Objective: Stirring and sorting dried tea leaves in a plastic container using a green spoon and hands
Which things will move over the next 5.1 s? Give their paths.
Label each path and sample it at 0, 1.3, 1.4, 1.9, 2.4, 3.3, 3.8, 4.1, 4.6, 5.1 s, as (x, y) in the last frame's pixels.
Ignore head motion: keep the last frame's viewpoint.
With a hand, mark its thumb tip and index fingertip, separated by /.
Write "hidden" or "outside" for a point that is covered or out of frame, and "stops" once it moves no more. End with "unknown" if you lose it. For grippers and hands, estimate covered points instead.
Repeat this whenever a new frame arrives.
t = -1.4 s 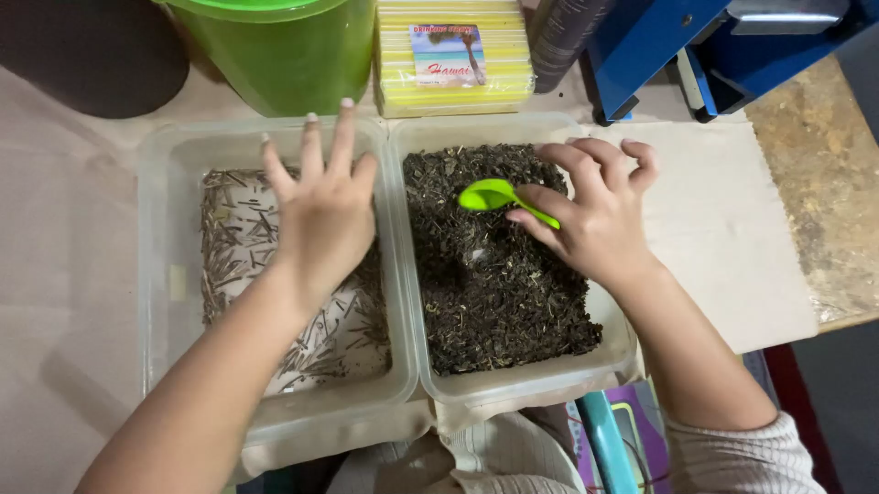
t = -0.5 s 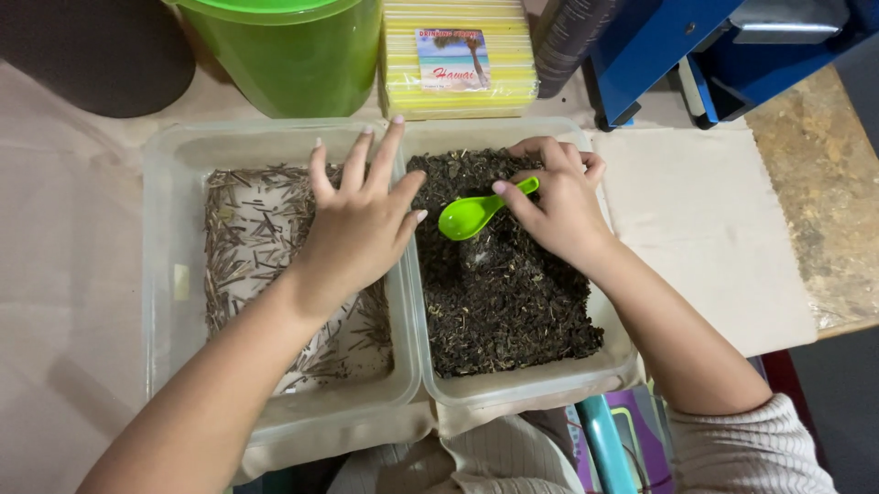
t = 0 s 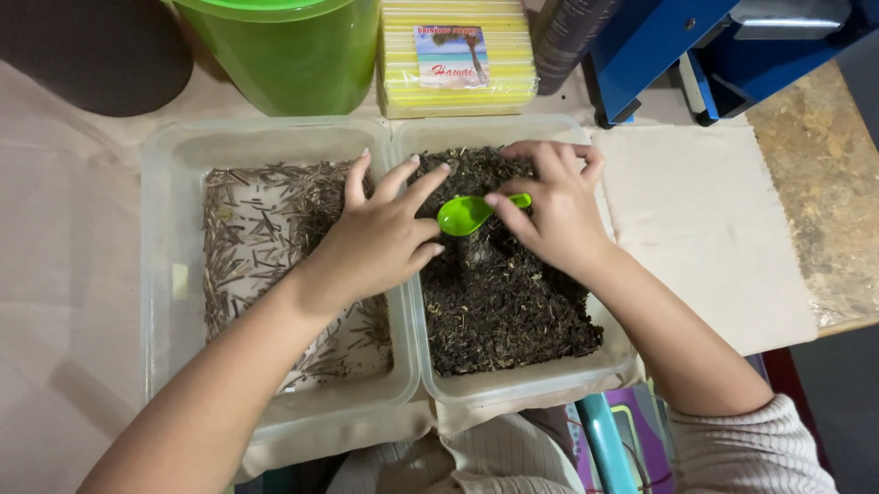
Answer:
green plastic spoon: (477, 211) (504, 211) (505, 206) (523, 158) (559, 189) (525, 189) (525, 219) (479, 317) (490, 251) (527, 214)
left hand: (435, 252)/(429, 245) (441, 241)/(449, 244) (444, 233)/(445, 238) (366, 165)/(383, 167) (372, 169)/(387, 167) (397, 201)/(401, 188) (420, 220)/(407, 196) (419, 219)/(408, 197) stops
right hand: (487, 195)/(507, 204) (532, 177)/(532, 193) (534, 173)/(533, 185) (524, 170)/(541, 153) (556, 189)/(587, 187) (536, 160)/(563, 180) (544, 231)/(563, 219) (482, 287)/(504, 297) (511, 231)/(525, 243) (538, 190)/(568, 198)

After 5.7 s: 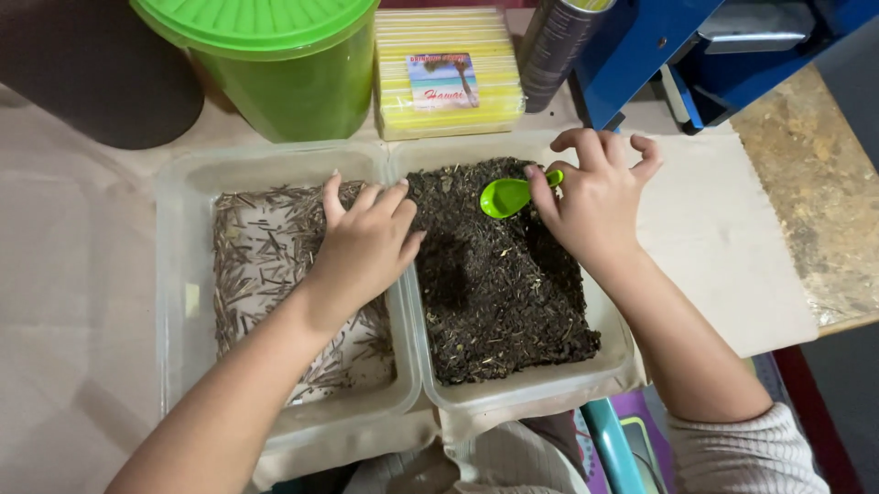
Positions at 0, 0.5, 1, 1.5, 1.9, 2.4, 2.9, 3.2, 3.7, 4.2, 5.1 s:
green plastic spoon: (515, 193) (500, 198) (512, 206) (508, 227) (504, 229) (518, 200) (525, 209) (530, 237) (567, 176) (545, 178) (528, 177)
left hand: (420, 237)/(410, 219) (419, 235)/(411, 216) (445, 247)/(446, 226) (455, 264)/(458, 252) (462, 264)/(456, 261) (449, 245)/(445, 248) (353, 216)/(361, 204) (434, 227)/(412, 194) (444, 245)/(419, 207) (440, 244)/(417, 209) (436, 240)/(442, 206)
right hand: (534, 164)/(559, 190) (515, 177)/(537, 193) (538, 173)/(552, 193) (531, 189)/(539, 215) (525, 192)/(532, 218) (532, 202)/(556, 204) (534, 223)/(548, 215) (537, 250)/(547, 243) (589, 177)/(602, 194) (571, 175)/(582, 189) (545, 186)/(555, 180)

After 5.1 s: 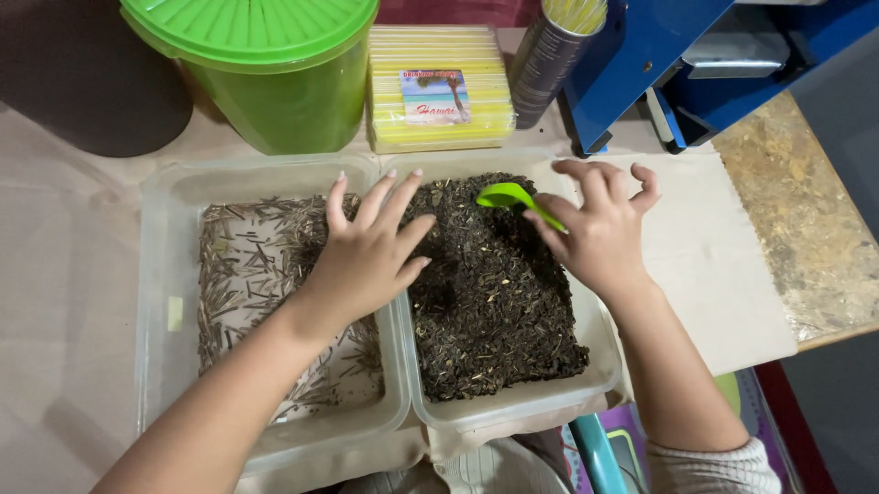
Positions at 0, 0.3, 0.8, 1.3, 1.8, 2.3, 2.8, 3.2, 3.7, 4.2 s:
green plastic spoon: (515, 196) (494, 207) (507, 225) (517, 235) (505, 251) (504, 260) (511, 260) (493, 224) (474, 214) (473, 221)
left hand: (423, 258)/(429, 224) (420, 262)/(415, 224) (419, 262)/(413, 231) (425, 267)/(438, 245) (445, 275)/(453, 270) (433, 276)/(449, 280) (449, 275)/(460, 275) (436, 251)/(437, 247) (335, 252)/(343, 251) (366, 243)/(380, 220)
right hand: (532, 205)/(542, 200) (511, 215)/(523, 213) (533, 216)/(539, 222) (543, 217)/(548, 233) (532, 229)/(534, 244) (527, 237)/(530, 254) (543, 247)/(542, 254) (509, 243)/(518, 226) (489, 215)/(507, 220) (499, 215)/(508, 220)

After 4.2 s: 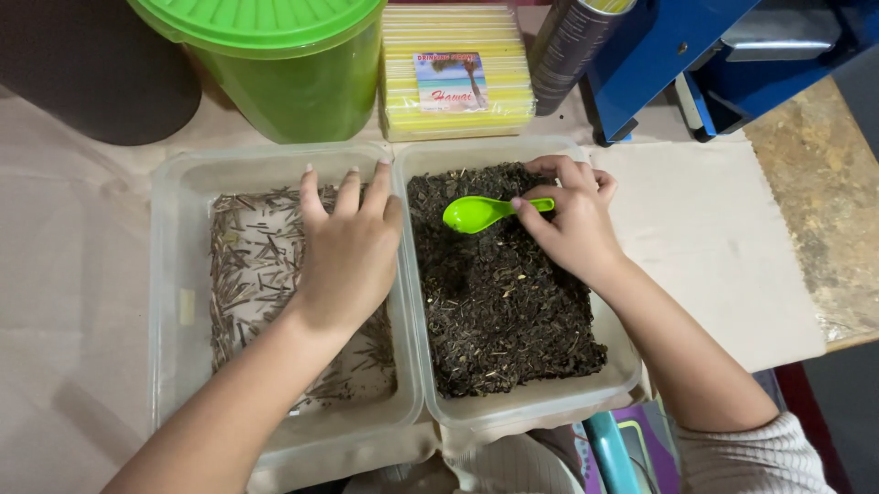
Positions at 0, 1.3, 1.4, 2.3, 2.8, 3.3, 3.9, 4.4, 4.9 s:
green plastic spoon: (489, 211) (492, 214) (491, 213) (498, 206) (494, 184) (497, 227) (466, 237) (461, 234) (506, 234)
left hand: (380, 234)/(394, 211) (457, 285)/(446, 236) (456, 286)/(448, 241) (447, 273)/(451, 235) (443, 269)/(445, 241) (414, 220)/(411, 192) (414, 221)/(409, 195) (413, 221)/(409, 195) (450, 271)/(464, 258)
right hand: (517, 206)/(526, 210) (521, 196)/(522, 203) (518, 194)/(519, 202) (528, 186)/(524, 194) (527, 190)/(521, 174) (524, 216)/(543, 232) (481, 202)/(504, 215) (481, 200)/(497, 218) (536, 193)/(543, 214)

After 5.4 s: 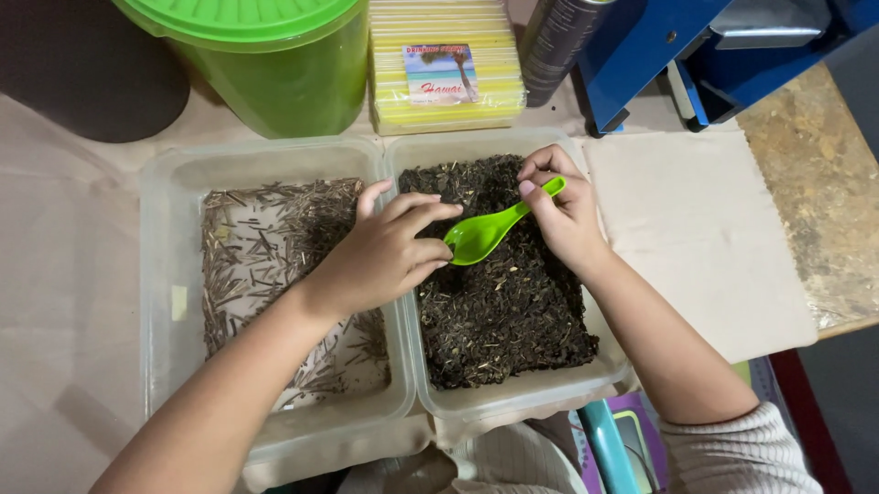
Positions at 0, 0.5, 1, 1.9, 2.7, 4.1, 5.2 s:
green plastic spoon: (496, 228) (497, 225) (499, 226) (475, 187) (527, 238) (521, 285) (458, 219)
left hand: (438, 261)/(445, 261) (440, 246)/(443, 244) (441, 262)/(448, 257) (355, 193)/(353, 189) (422, 234)/(405, 179) stops
right hand: (520, 185)/(526, 209) (527, 181)/(532, 207) (526, 180)/(532, 206) (489, 204)/(501, 191) (545, 232)/(561, 233) (520, 254)/(533, 259) (471, 190)/(492, 197)

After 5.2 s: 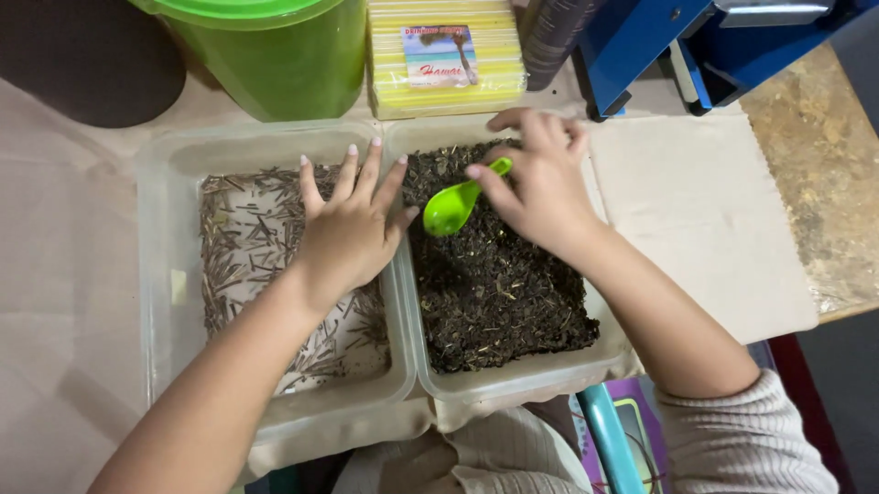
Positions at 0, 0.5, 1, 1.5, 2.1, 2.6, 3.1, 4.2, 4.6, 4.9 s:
green plastic spoon: (460, 200) (431, 176) (440, 243) (463, 213) (466, 175) (461, 182) (446, 165) (434, 150) (438, 155) (447, 162)
left hand: (418, 211)/(402, 166) (409, 202)/(405, 161) (392, 185)/(402, 168) (392, 189)/(400, 168) (423, 207)/(422, 193) (416, 207)/(405, 173) (415, 212)/(402, 181) stops
right hand: (473, 170)/(494, 179) (427, 165)/(446, 152) (442, 241)/(448, 236) (454, 188)/(463, 193) (473, 134)/(479, 143) (469, 169)/(476, 160) (459, 157)/(468, 150) (449, 161)/(450, 151) (452, 156)/(456, 149) (466, 149)/(473, 146)

